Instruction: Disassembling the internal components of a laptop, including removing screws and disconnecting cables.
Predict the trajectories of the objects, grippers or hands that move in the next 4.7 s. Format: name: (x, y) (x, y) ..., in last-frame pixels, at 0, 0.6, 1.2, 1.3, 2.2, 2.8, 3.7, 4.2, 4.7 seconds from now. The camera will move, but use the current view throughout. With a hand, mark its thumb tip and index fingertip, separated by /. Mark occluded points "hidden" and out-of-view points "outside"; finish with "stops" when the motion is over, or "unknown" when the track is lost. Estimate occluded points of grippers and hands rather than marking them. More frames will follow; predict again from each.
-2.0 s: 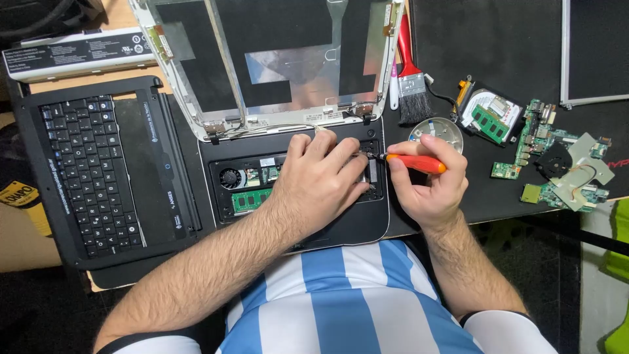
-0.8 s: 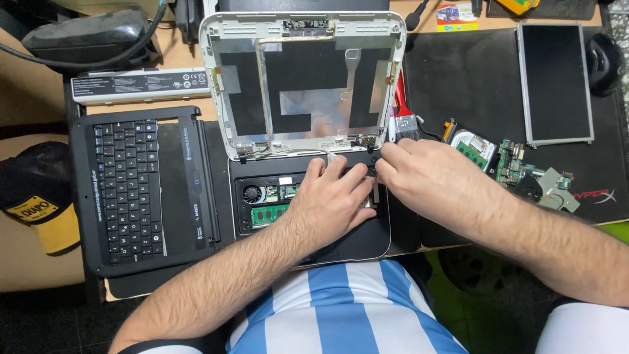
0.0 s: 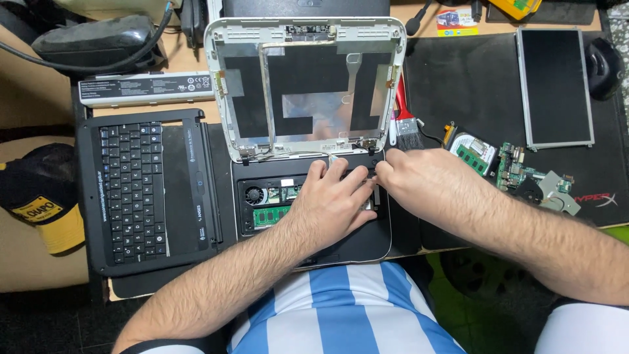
orange and red screwdriver: hidden hidden hidden hidden hidden (400, 179) (407, 199) (407, 199) (464, 216)
left hand: (373, 212)/(368, 184) (378, 210)/(364, 192) (372, 202)/(364, 198) (371, 201)/(364, 195) (374, 211)/(365, 186) (374, 203)/(370, 167) (291, 238)/(286, 248) (295, 240)/(285, 252) (296, 243)/(285, 241)
right hand: (398, 177)/(395, 171) (393, 178)/(394, 171) (395, 181)/(389, 174) (398, 180)/(395, 175) (393, 181)/(391, 176) (414, 189)/(403, 172) (417, 225)/(408, 223) (408, 216)/(422, 207) (478, 215)/(487, 214)

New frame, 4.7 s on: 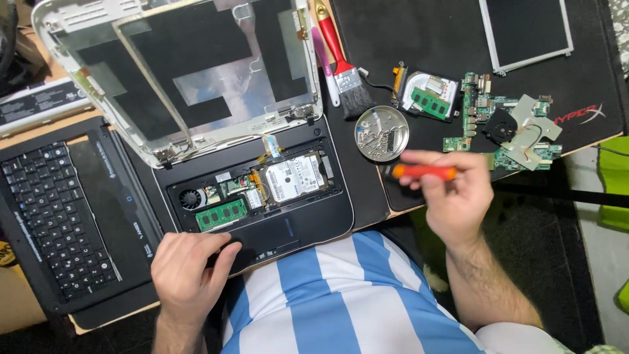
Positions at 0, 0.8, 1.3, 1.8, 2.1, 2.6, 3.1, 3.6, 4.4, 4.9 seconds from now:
orange and red screwdriver: (417, 171) (419, 139) (426, 133) (420, 135) (427, 131) (427, 130) (430, 132) (428, 134) stops
left hand: (238, 240)/(226, 241) (257, 216)/(244, 213) (260, 218)/(245, 214) (261, 217)/(246, 213) (261, 216)/(247, 212) (307, 200)/(299, 192) (378, 146)/(378, 135) (368, 139)/(372, 132) (374, 139)/(370, 134) (368, 139)/(369, 135)
right hand: (431, 168)/(439, 165) (412, 134)/(424, 124) (428, 124)/(440, 118) (418, 128)/(430, 121) (429, 124)/(441, 116) (437, 122)/(447, 112) (448, 122)/(453, 117) (443, 125)/(453, 119) (433, 127)/(447, 123) (438, 128)/(450, 124)

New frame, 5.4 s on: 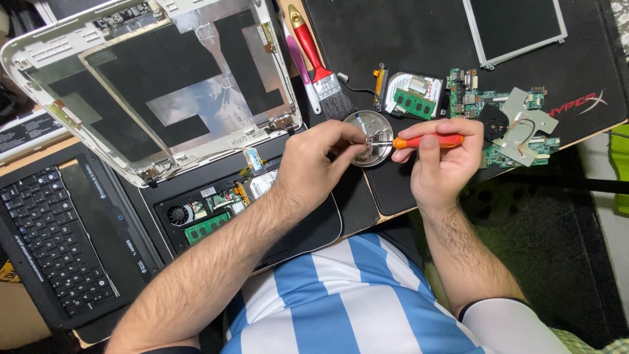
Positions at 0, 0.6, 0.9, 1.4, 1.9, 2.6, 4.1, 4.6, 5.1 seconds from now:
orange and red screwdriver: (419, 143) (418, 146) (416, 145) (426, 146) (365, 151) (326, 146) (314, 146) (319, 145) (320, 159)
left hand: (360, 144)/(365, 136) (362, 149)/(361, 130) (361, 150)/(361, 132) (299, 149)/(303, 148) (308, 200)/(302, 184) (311, 201)/(296, 179) (312, 202)/(296, 181) (310, 198)/(294, 178) (284, 176)/(281, 175)
right hand: (433, 134)/(444, 129) (432, 139)/(444, 135) (430, 138)/(442, 134) (449, 138)/(460, 123) (356, 154)/(388, 117) (313, 148)/(327, 123) (300, 146)/(311, 126) (309, 147)/(323, 123) (309, 166)/(333, 132)

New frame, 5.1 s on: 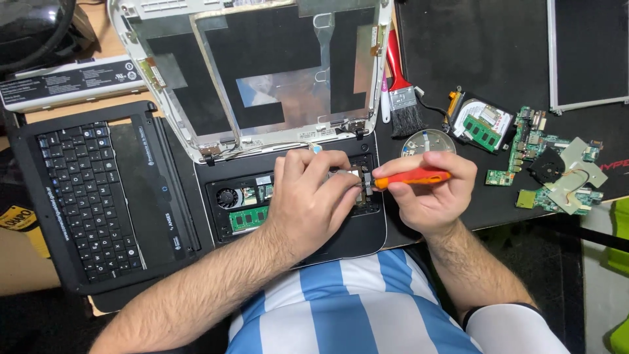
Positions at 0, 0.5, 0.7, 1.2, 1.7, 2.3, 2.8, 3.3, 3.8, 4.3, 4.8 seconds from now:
orange and red screwdriver: (407, 178) (414, 178) (411, 178) (412, 167) (399, 166) (393, 161) (391, 158) (380, 160) (370, 161) hidden hidden
left hand: (356, 185)/(352, 183) (355, 184)/(350, 186) (354, 184)/(350, 185) (362, 188)/(352, 176) (362, 193)/(352, 176) (362, 194)/(353, 177) (361, 196)/(353, 179) (358, 202)/(350, 184) (358, 201)/(351, 183) (353, 176)/(345, 188) (349, 172)/(346, 194)
right hand: (392, 182)/(428, 154) (401, 183)/(439, 156) (398, 183)/(436, 156) (400, 165)/(435, 150) (384, 159)/(411, 148) (376, 153)/(399, 140) (375, 154)/(389, 149) (376, 159)/(398, 158) (377, 163)/(393, 154) (370, 153)/(400, 154) (402, 151)/(391, 161)

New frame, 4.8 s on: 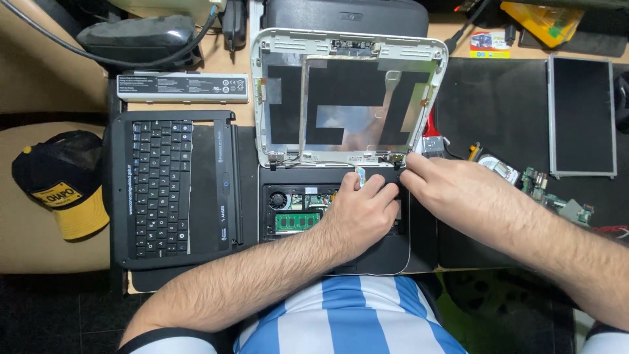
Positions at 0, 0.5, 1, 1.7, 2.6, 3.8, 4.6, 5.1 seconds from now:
orange and red screwdriver: hidden hidden hidden hidden (509, 188) (500, 209) (457, 231) (454, 232)
left hand: (389, 194)/(384, 212) (391, 203)/(386, 208) (402, 228)/(395, 228) (392, 250)/(386, 250) (390, 216)/(388, 220) (394, 229)/(385, 224) (408, 224)/(404, 218) (405, 223)/(399, 220)
right hand: (432, 186)/(423, 191) (420, 190)/(416, 182) (421, 185)/(419, 178) (417, 190)/(420, 185) (494, 184)/(500, 180) (494, 200)/(493, 204) (465, 228)/(459, 224) (456, 230)/(453, 226)

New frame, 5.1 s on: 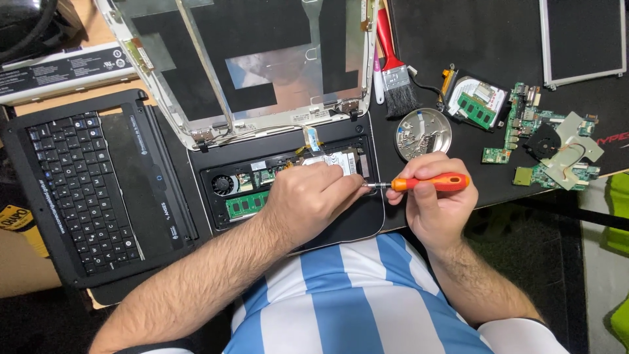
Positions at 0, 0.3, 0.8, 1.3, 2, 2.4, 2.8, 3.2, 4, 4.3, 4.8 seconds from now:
orange and red screwdriver: (422, 184) (424, 184) (425, 186) (423, 188) (425, 192) (423, 192) (432, 186) (335, 193) (238, 210) (243, 206) (246, 211)
left hand: (364, 184)/(357, 182) (365, 185)/(358, 183) (365, 186)/(359, 183) (365, 186)/(359, 184) (364, 185)/(358, 184) (363, 185)/(357, 185) (336, 218)/(336, 225) (233, 259)/(222, 270) (231, 246)/(209, 235) stops
right hand: (422, 182)/(421, 176) (421, 183)/(421, 177) (421, 188)/(422, 179) (420, 192)/(421, 182) (423, 200)/(425, 184) (419, 199)/(420, 185) (435, 195)/(437, 175) (319, 201)/(329, 181) (237, 221)/(225, 192) (244, 218)/(225, 187) (245, 219)/(226, 193)

